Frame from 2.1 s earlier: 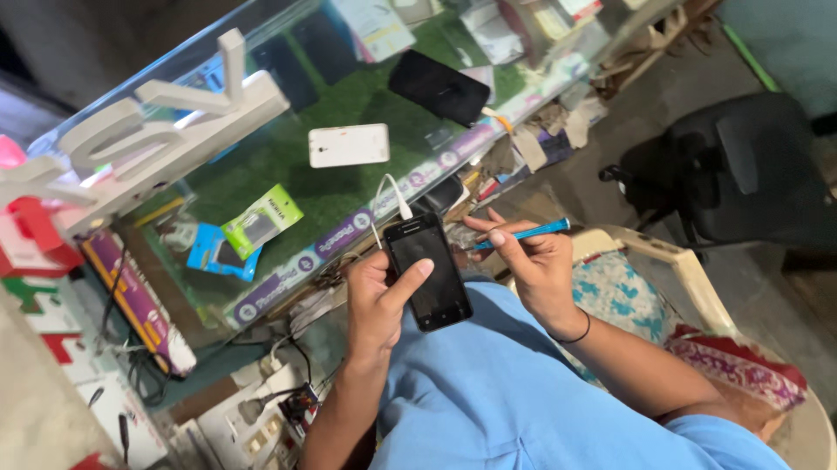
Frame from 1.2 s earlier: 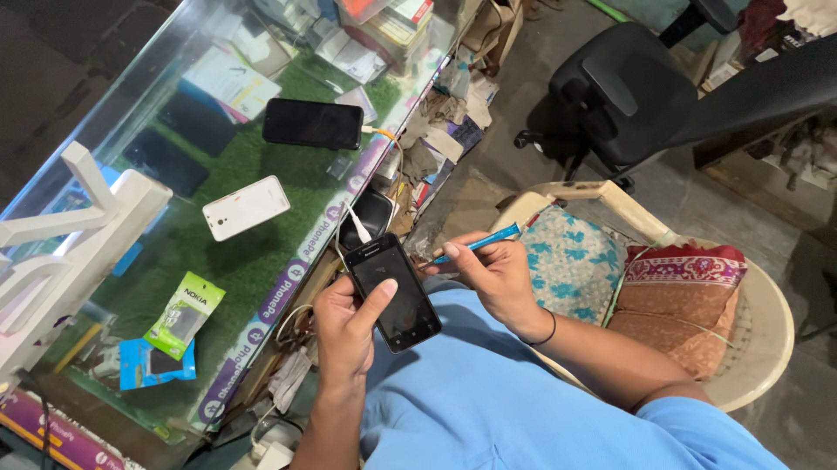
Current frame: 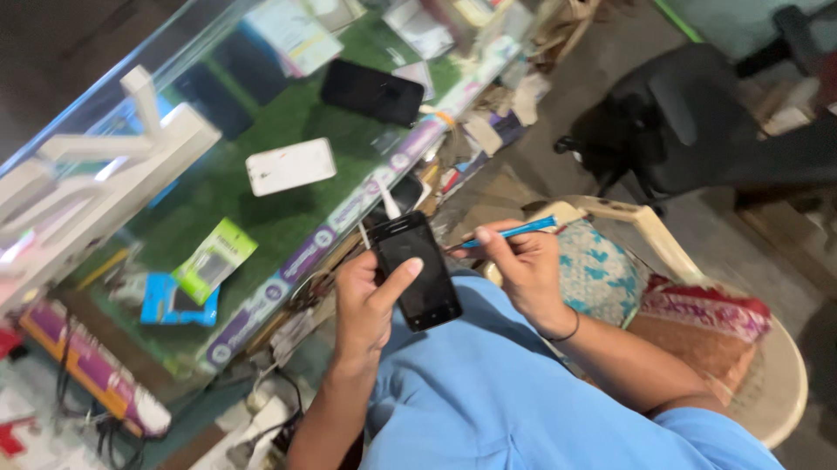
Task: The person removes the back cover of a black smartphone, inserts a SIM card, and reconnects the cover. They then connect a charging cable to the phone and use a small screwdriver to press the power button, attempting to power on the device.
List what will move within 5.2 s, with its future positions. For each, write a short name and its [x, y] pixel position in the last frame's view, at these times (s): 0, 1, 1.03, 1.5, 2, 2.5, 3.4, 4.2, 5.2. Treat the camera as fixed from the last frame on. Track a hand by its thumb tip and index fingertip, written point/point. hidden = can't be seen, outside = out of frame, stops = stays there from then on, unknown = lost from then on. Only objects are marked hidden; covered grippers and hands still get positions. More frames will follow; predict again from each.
black smartphone: [415, 272] [381, 268] [380, 269] [364, 269] [354, 269] [348, 271] [356, 277] [364, 270] [356, 269]
small blue screwdriver: [505, 234] [440, 189] [437, 190] [404, 180] [383, 176] [372, 178] [377, 232] [383, 223] [373, 223]
white charging cable: [362, 222] [309, 250] [307, 252] [290, 270] [281, 275] [273, 287] [263, 306] [240, 315] [222, 311]
left hand: [415, 265]/[416, 252] [379, 266]/[375, 255] [377, 266]/[373, 256] [362, 268]/[356, 260] [353, 268]/[344, 260] [347, 271]/[337, 262] [354, 282]/[339, 282] [302, 302]/[282, 290] [288, 283]/[280, 279]
right hand: [484, 234]/[473, 238] [420, 198]/[411, 210] [418, 198]/[409, 211] [390, 192]/[387, 204] [370, 189]/[368, 202] [359, 192]/[359, 205] [385, 276]/[389, 254] [380, 271]/[387, 250] [370, 273]/[378, 254]

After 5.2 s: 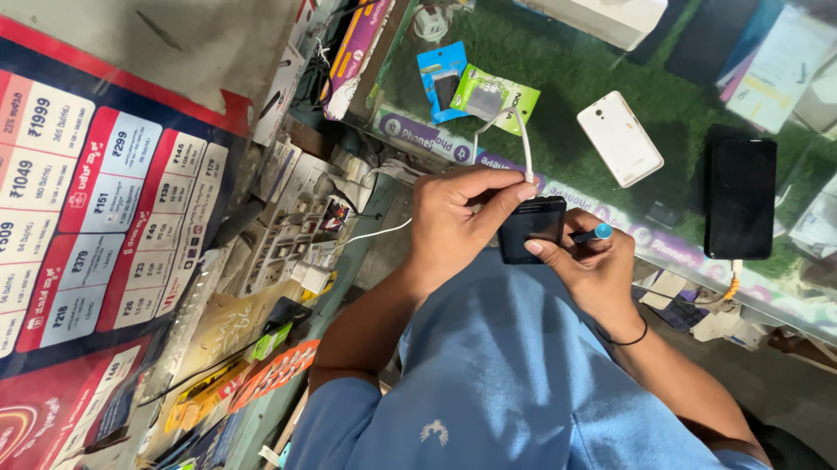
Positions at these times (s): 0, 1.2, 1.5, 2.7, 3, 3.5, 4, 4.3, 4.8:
black smartphone: [532, 230] [527, 205] [542, 203] [555, 218] [580, 221] [628, 217] [640, 211] [642, 212] [649, 193]
small blue screwdriver: [590, 235] [587, 206] [605, 198] [619, 214] [646, 214] [696, 188] [707, 165] [714, 166] [725, 146]
white charging cable: [479, 133] [466, 107] [471, 113] [501, 111] [505, 133] [510, 164] [519, 157] [520, 157] [524, 132]
left hand: [524, 187]/[524, 177] [521, 149]/[513, 149] [538, 144]/[531, 146] [552, 152]/[550, 153] [579, 155]/[574, 157] [604, 150]/[596, 158] [601, 148]/[598, 157] [602, 150]/[599, 160] [601, 122]/[598, 134]
right hand: [532, 244]/[555, 248] [526, 220]/[542, 215] [542, 219]/[557, 213] [557, 234]/[589, 239] [586, 239]/[614, 242] [637, 232]/[666, 226] [650, 220]/[680, 212] [653, 222]/[686, 214] [658, 205]/[699, 196]

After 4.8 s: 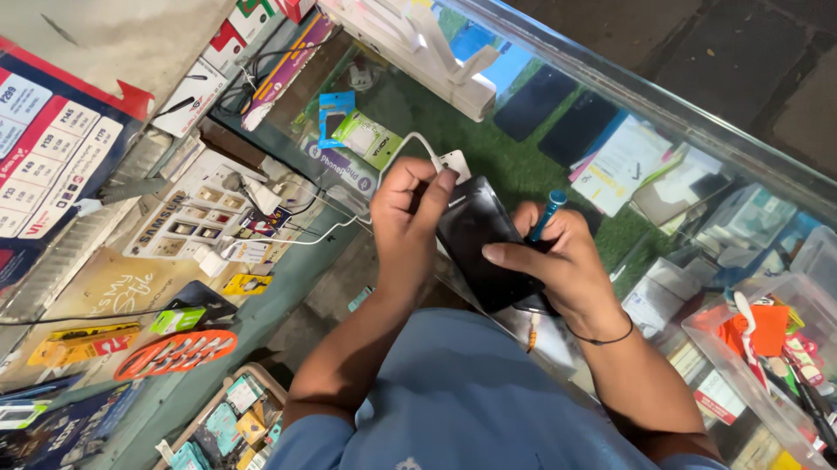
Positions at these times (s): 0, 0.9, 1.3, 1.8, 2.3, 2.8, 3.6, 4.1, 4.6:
small blue screwdriver: [545, 217] [543, 223] [546, 219] [544, 218] [545, 223] [545, 220] [547, 231] stops
white charging cable: [383, 171] [381, 168] [380, 167] [386, 152] [397, 137] [395, 133] [391, 145] [393, 143] [383, 152]
left hand: [448, 177]/[444, 186] [446, 177]/[445, 186] [434, 171]/[447, 169] [432, 163]/[446, 172] [444, 172]/[444, 159] [444, 174]/[444, 156] [447, 177]/[447, 162] [455, 171]/[455, 162] [455, 170]/[456, 176]
right hand: [493, 255]/[524, 254] [489, 255]/[514, 253] [493, 252]/[521, 246] [491, 252]/[518, 247] [490, 254]/[514, 249] [488, 254]/[507, 249] [492, 262]/[509, 259] [495, 260]/[511, 257] [491, 261]/[503, 256]

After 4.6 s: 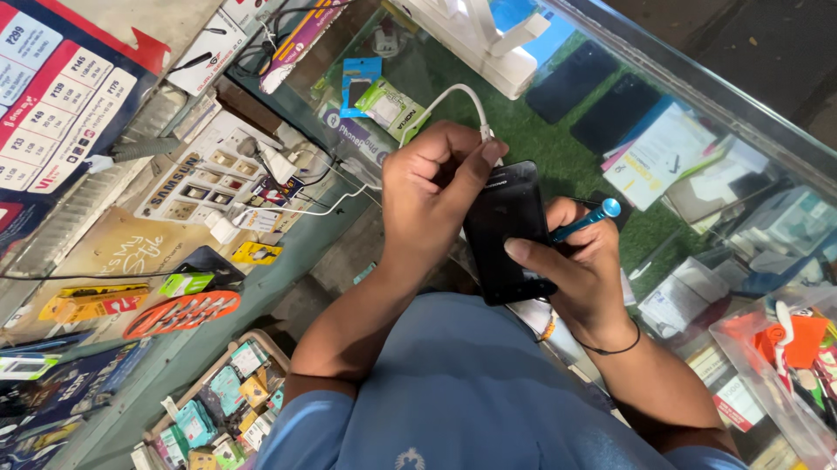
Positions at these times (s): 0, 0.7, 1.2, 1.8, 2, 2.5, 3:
black smartphone: [510, 232] [514, 229] [510, 221] [506, 220] [505, 221] [508, 218] [512, 213]
white charging cable: [413, 124] [405, 139] [402, 149] stops
left hand: [489, 149]/[489, 155] [503, 146]/[498, 155] [515, 217]/[516, 198] [515, 225]/[518, 204] [514, 227]/[518, 204] [515, 225]/[517, 203] [509, 240]/[489, 231]
right hand: [516, 248]/[531, 244] [520, 248]/[537, 240] [517, 243]/[535, 233] [513, 245]/[531, 232] [512, 246]/[532, 232] stops

